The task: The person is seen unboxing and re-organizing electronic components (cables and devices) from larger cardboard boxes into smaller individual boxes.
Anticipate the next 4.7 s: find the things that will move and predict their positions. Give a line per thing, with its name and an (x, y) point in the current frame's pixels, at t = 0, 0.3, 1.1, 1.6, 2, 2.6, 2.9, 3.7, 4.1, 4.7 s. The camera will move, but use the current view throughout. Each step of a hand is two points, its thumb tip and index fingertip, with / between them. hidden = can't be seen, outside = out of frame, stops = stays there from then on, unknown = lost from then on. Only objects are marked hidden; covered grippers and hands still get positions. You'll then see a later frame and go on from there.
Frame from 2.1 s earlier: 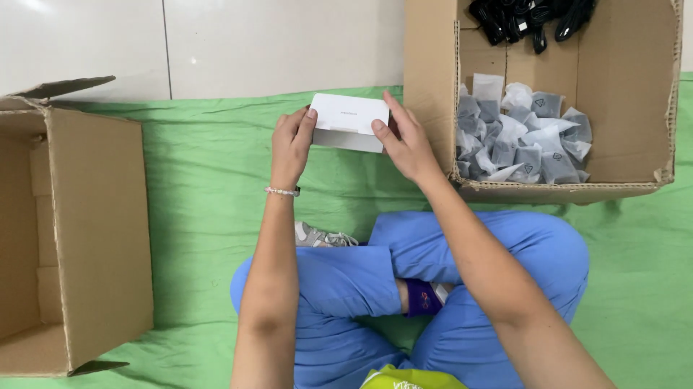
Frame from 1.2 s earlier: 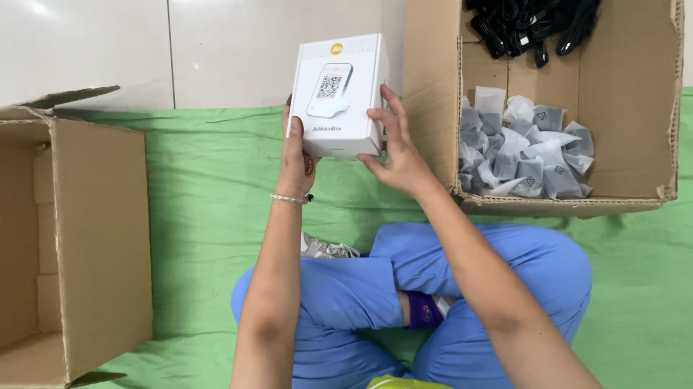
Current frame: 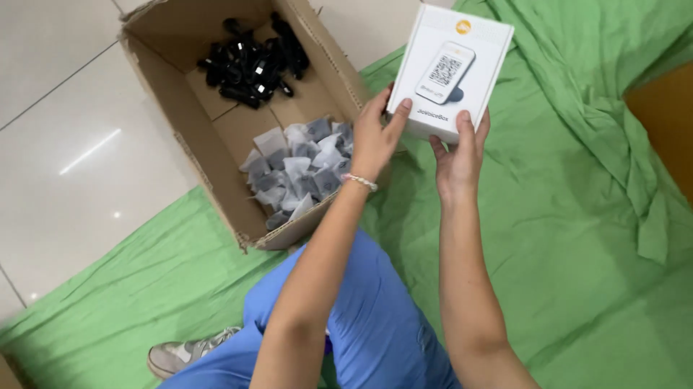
white Jio product box: (449, 73) (499, 119) (521, 59) hidden hidden hidden hidden hidden hidden hidden
plastic-wrapped power adapter: hidden hidden hidden hidden hidden (291, 166) (277, 145) (272, 146) (260, 138) (260, 130)
left hand: (406, 104)/(390, 86) (461, 129)/(447, 118) (267, 157)/(266, 147) (277, 168)/(278, 167) (274, 179)/(273, 173) (290, 183)/(278, 161) (275, 168)/(262, 161) (264, 162)/(258, 155) (256, 167)/(239, 125) (242, 150)/(224, 120)
right hand: (464, 117)/(478, 103) (505, 147)/(505, 145) (307, 135)/(300, 122) (329, 186)/(322, 169) (330, 194)/(330, 174) (296, 151)/(300, 155) (314, 202)/(307, 194) (289, 198)/(283, 183) (283, 183)/(282, 174) (270, 140)/(268, 131)

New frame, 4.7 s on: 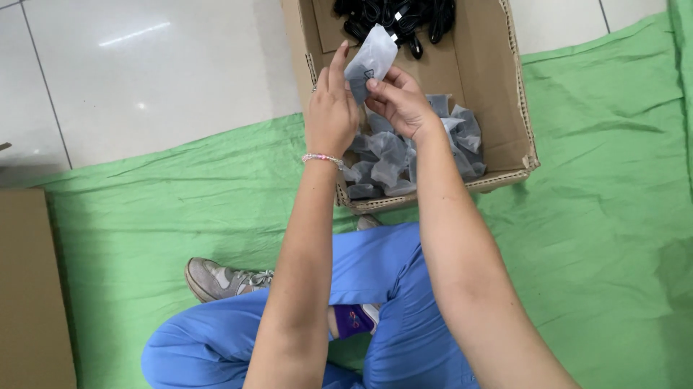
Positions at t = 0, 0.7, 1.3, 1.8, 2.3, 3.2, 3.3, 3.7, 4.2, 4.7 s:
plastic-wrapped power adapter: (369, 65) (371, 73) (393, 123) hidden hidden hidden hidden hidden hidden hidden
left hand: (345, 84)/(340, 41) (369, 90)/(356, 59) (370, 89)/(357, 86) (393, 185)/(404, 138) (368, 103)/(368, 101) (370, 113)/(371, 97) (366, 111)/(366, 88) (379, 173)/(373, 167) (385, 122)/(389, 115) (384, 147)/(383, 140)
right hand: (372, 80)/(370, 66) (377, 84)/(376, 73) (397, 101)/(394, 107) (447, 177)/(410, 137) (423, 123)/(419, 110) (444, 188)/(419, 186) (441, 181)/(416, 178) (449, 140)/(434, 132) (449, 166)/(434, 136) (411, 111)/(415, 76)

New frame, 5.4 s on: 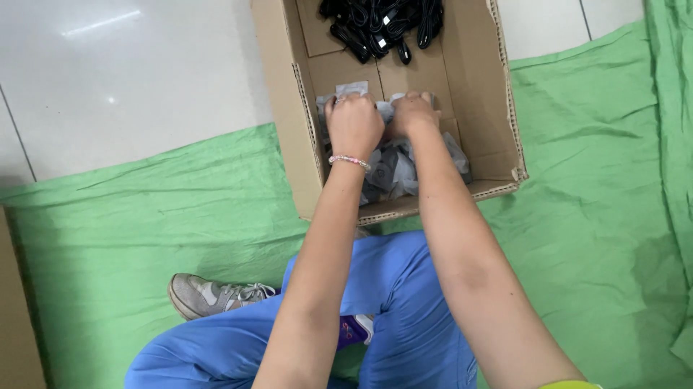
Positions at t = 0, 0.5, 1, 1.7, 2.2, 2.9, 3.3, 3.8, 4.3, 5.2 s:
plastic-wrapped power adapter: hidden hidden hidden hidden hidden hidden hidden (378, 83) (381, 75) (389, 105)
left hand: (366, 109)/(368, 109) (344, 109)/(342, 111) (336, 101)/(333, 100) (335, 102)/(333, 100) (335, 100)/(333, 99) (336, 105)/(331, 101) (347, 98)/(342, 80) (380, 106)/(369, 92) (362, 82)/(354, 65) (351, 125)/(341, 94)
right hand: (382, 137)/(392, 104) (389, 115)/(375, 87) (380, 117)/(385, 100) (349, 138)/(349, 132) (402, 117)/(411, 98) (355, 114)/(344, 78) (357, 118)/(358, 92) (375, 88)/(379, 63) (401, 68)/(408, 54) (394, 100)/(389, 85)

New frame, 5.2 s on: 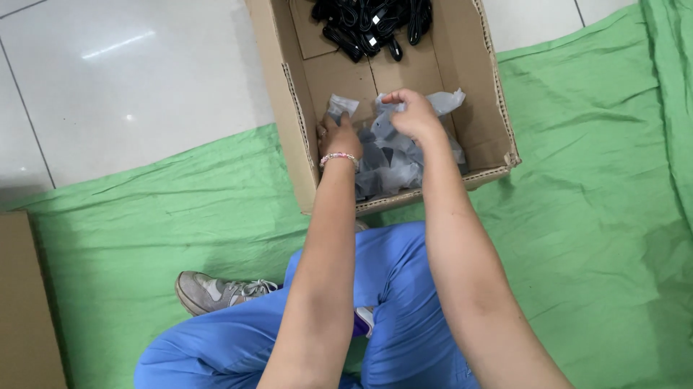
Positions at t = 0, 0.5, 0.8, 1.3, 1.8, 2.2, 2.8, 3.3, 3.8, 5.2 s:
white Jio product box: hidden (58, 275) (58, 275) (58, 275) (60, 272) (142, 225) (169, 210) (174, 188) (197, 178) (197, 177)
left hand: (352, 139)/(343, 110) (353, 142)/(348, 115) (356, 116)/(356, 103) (309, 135)/(294, 108) (86, 252)/(37, 270) (184, 205)/(179, 217) (207, 176)/(240, 167) (200, 171)/(215, 159) (234, 190)/(215, 161) (184, 185)/(186, 173)
right hand: (392, 113)/(386, 100) (376, 131)/(363, 110) (361, 140)/(359, 125) (297, 122)/(287, 101) (142, 244)/(148, 217) (206, 167)/(214, 149) (269, 223)/(221, 204) (271, 236)/(213, 204) (262, 216)/(251, 208) (261, 199)/(254, 188)

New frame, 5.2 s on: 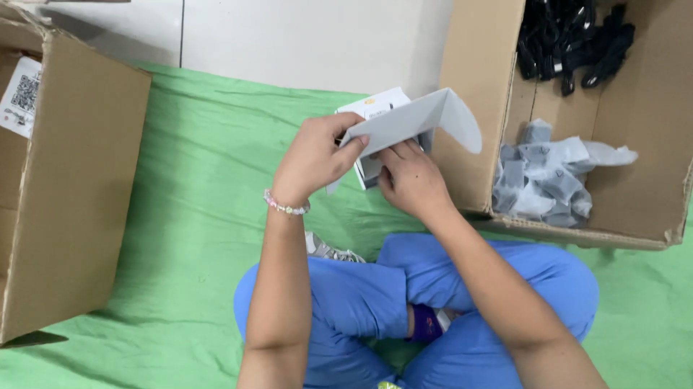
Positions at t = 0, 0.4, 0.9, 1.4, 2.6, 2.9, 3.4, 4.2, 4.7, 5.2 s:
white Jio product box: (384, 138) (384, 127) (371, 133) (369, 129) (384, 131) stops
white cardboard insert: hidden (378, 138) (378, 138) (371, 139) (302, 162) (295, 151) stops
plastic-wrapped power adapter: hidden hidden hidden hidden (368, 147) (369, 146) (407, 117) hidden hidden hidden
left hand: (365, 139)/(366, 126) (316, 69)/(296, 62) (349, 142)/(321, 107) (346, 136)/(332, 133) (294, 136)/(291, 122) (370, 159)/(370, 148) (399, 143)/(398, 115) (428, 155)/(428, 146) (380, 153)/(376, 147) (391, 128)/(385, 125)
right hand: (385, 177)/(382, 162) (393, 172)/(375, 159) (396, 154)/(388, 131) (394, 147)/(398, 125) (361, 181)/(350, 168) (382, 172)/(377, 151) (410, 165)/(404, 132) (452, 161)/(440, 134) (392, 169)/(388, 142) (408, 149)/(404, 120)

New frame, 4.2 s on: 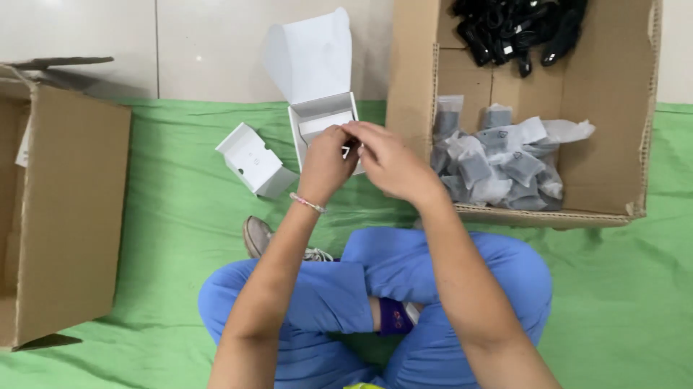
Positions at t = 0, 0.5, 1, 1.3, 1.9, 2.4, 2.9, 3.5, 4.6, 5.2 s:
white Jio product box: (325, 128) (325, 128) (325, 128) (325, 128) (325, 128) (325, 128) (325, 128) (325, 128) (318, 151) (318, 151)
white cardboard insert: (256, 161) (256, 161) (256, 161) (256, 161) (256, 161) (249, 166) (308, 145) (323, 156) stops
left hand: (355, 149)/(354, 141) (334, 155)/(329, 150) (327, 130)/(325, 129) (392, 88)/(402, 69) (356, 65)/(356, 42) (235, 152)/(222, 143) (268, 149)/(264, 133) (300, 164)/(279, 134) (296, 160)/(282, 133) (304, 164)/(285, 130)
right hand: (366, 150)/(349, 127) (343, 167)/(335, 143) (336, 147)/(323, 121) (408, 75)/(413, 52) (416, 57)/(413, 34) (275, 184)/(256, 166) (335, 140)/(338, 90) (350, 128)/(346, 115) (350, 129)/(343, 113) (351, 134)/(342, 123)

